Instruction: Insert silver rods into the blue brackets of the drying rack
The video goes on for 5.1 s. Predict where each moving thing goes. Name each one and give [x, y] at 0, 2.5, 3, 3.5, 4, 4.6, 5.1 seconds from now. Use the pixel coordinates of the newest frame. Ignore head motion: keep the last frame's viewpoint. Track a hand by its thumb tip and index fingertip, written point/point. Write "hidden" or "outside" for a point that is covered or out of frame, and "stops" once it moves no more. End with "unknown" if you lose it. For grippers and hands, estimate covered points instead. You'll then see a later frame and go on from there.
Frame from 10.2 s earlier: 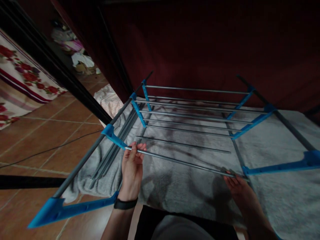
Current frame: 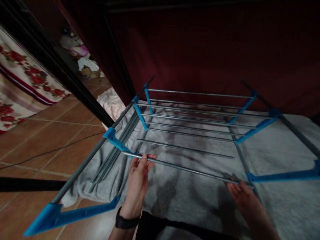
silver metal rod: [184, 169] [185, 165] [186, 164] [187, 164] [191, 165] stops
right hand: [233, 191]/[229, 185] [236, 171]/[236, 171] [238, 168]/[238, 172] [238, 168]/[240, 172] [238, 171]/[238, 173] [238, 172]/[239, 175] [237, 173]/[239, 174]

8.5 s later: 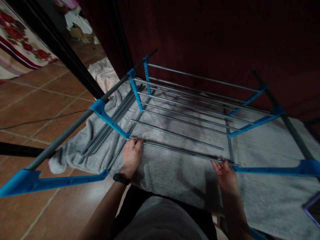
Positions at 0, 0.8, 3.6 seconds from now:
silver metal rod: [179, 151] [180, 150] [171, 150]

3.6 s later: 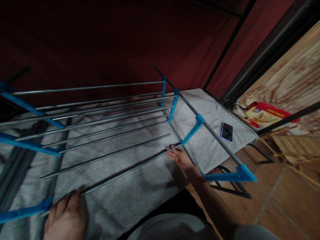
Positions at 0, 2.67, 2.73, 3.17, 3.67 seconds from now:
left hand: [81, 204]/[81, 188] [74, 204]/[79, 189] [72, 206]/[75, 194] unknown

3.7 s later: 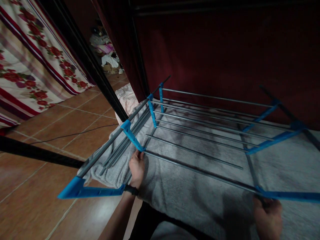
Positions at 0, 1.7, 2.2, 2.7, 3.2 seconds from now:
right hand: [255, 198]/[265, 202] [258, 197]/[261, 187] [256, 195]/[261, 186] [238, 186]/[240, 175] [217, 163]/[212, 158]

